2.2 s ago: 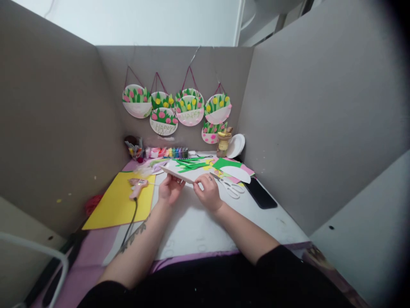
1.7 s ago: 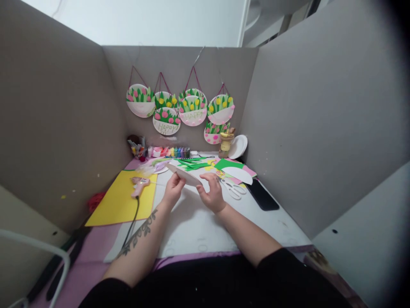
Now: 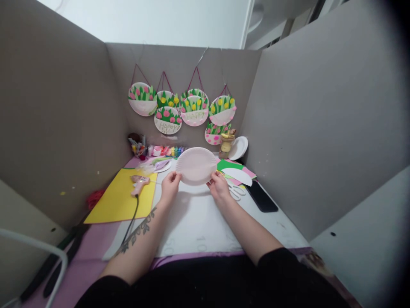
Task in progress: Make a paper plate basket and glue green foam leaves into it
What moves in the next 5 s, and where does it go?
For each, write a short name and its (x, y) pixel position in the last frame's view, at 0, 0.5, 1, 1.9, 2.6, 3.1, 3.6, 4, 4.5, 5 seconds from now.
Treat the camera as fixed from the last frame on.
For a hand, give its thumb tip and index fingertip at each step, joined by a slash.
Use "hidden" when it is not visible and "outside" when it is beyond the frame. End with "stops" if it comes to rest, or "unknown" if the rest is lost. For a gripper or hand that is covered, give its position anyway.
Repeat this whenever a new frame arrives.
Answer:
white paper plate basket: (197, 166) (176, 156) (177, 156) (176, 157) (178, 158) (179, 158) (179, 159) (178, 160) (178, 158) (183, 161)
left hand: (181, 174)/(182, 174) (170, 170)/(167, 171) (169, 170)/(166, 172) (169, 172)/(165, 172) (171, 171)/(168, 171) (172, 172)/(168, 172) (172, 173)/(169, 172) (170, 172)/(168, 172) (171, 172)/(168, 173) (170, 171)/(168, 169)
right hand: (211, 173)/(212, 172) (205, 189)/(203, 188) (210, 187)/(205, 187) (194, 203)/(194, 190) (189, 206)/(183, 197) (190, 199)/(188, 196) (188, 201)/(186, 194) (196, 194)/(199, 184) (195, 191)/(199, 180) (207, 181)/(208, 172)

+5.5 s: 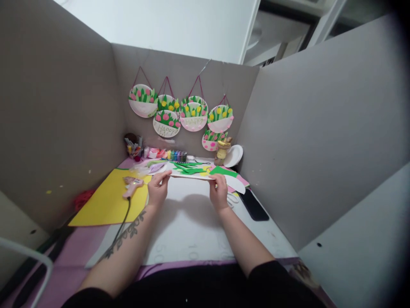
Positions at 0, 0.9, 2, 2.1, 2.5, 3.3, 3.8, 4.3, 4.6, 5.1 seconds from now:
white paper plate basket: (191, 175) (185, 167) (178, 162) (178, 162) (179, 162) (179, 163) (184, 166) (188, 170) stops
left hand: (170, 176)/(168, 174) (171, 180)/(168, 182) (168, 178)/(167, 179) (168, 178)/(167, 179) (168, 178)/(167, 179) (168, 178)/(168, 179) (172, 180)/(171, 181) (176, 182)/(174, 183) (175, 182)/(172, 183) (179, 185)/(177, 183)
right hand: (213, 179)/(207, 177) (214, 182)/(212, 179) (268, 218)/(262, 206) (267, 218)/(261, 206) (268, 217)/(262, 204) (264, 208)/(261, 196) (220, 187)/(220, 178) (202, 179)/(204, 183) (199, 180)/(200, 183) (199, 181)/(200, 184)

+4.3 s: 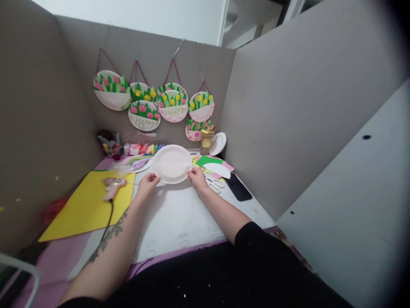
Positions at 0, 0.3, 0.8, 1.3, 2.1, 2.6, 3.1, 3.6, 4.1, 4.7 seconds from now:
left hand: (161, 177)/(159, 179) (160, 178)/(157, 179) (164, 180)/(162, 178) (168, 180)/(165, 176) (170, 179)/(166, 177) (172, 180)/(169, 182) (173, 181)/(170, 181) stops
right hand: (187, 171)/(190, 174) (185, 172)/(186, 175) (185, 173)/(186, 177) (182, 176)/(183, 178) (175, 180)/(177, 182) (175, 179)/(177, 180) (173, 181)/(176, 182) (179, 176)/(182, 180) (173, 181)/(177, 179) (178, 178)/(181, 180)

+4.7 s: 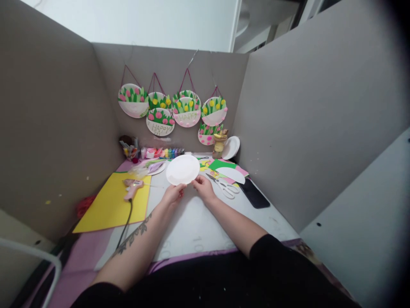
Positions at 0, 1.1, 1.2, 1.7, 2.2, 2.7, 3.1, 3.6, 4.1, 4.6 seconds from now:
right hand: (191, 181)/(195, 183) (233, 179)/(241, 175) unknown

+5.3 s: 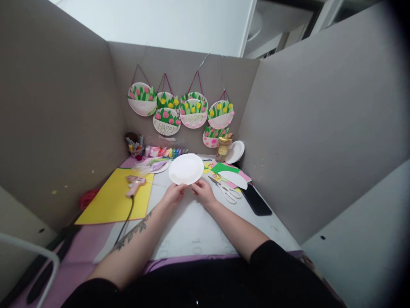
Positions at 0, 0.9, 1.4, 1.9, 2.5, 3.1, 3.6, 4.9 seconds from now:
left hand: (188, 186)/(186, 183) (187, 185)/(184, 182) (186, 186)/(184, 183) (186, 186)/(183, 184) (184, 183)/(181, 181) (187, 187)/(185, 184) (188, 188)/(186, 184) (185, 181)/(174, 169)
right hand: (191, 184)/(193, 186) (256, 196)/(253, 188) (265, 203)/(260, 194) (268, 210)/(262, 203) (191, 186)/(191, 184) (195, 182)/(197, 185) (195, 182)/(197, 186) (197, 187)/(199, 190)

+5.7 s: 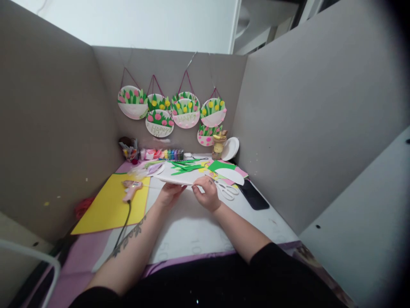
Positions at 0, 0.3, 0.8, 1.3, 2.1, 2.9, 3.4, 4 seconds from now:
right hand: (195, 187)/(193, 186) (195, 188)/(195, 185) (196, 187)/(195, 186) (194, 190)/(193, 189) (194, 191)/(193, 190) (194, 191)/(194, 190) (212, 188)/(210, 178) (261, 206)/(258, 193)

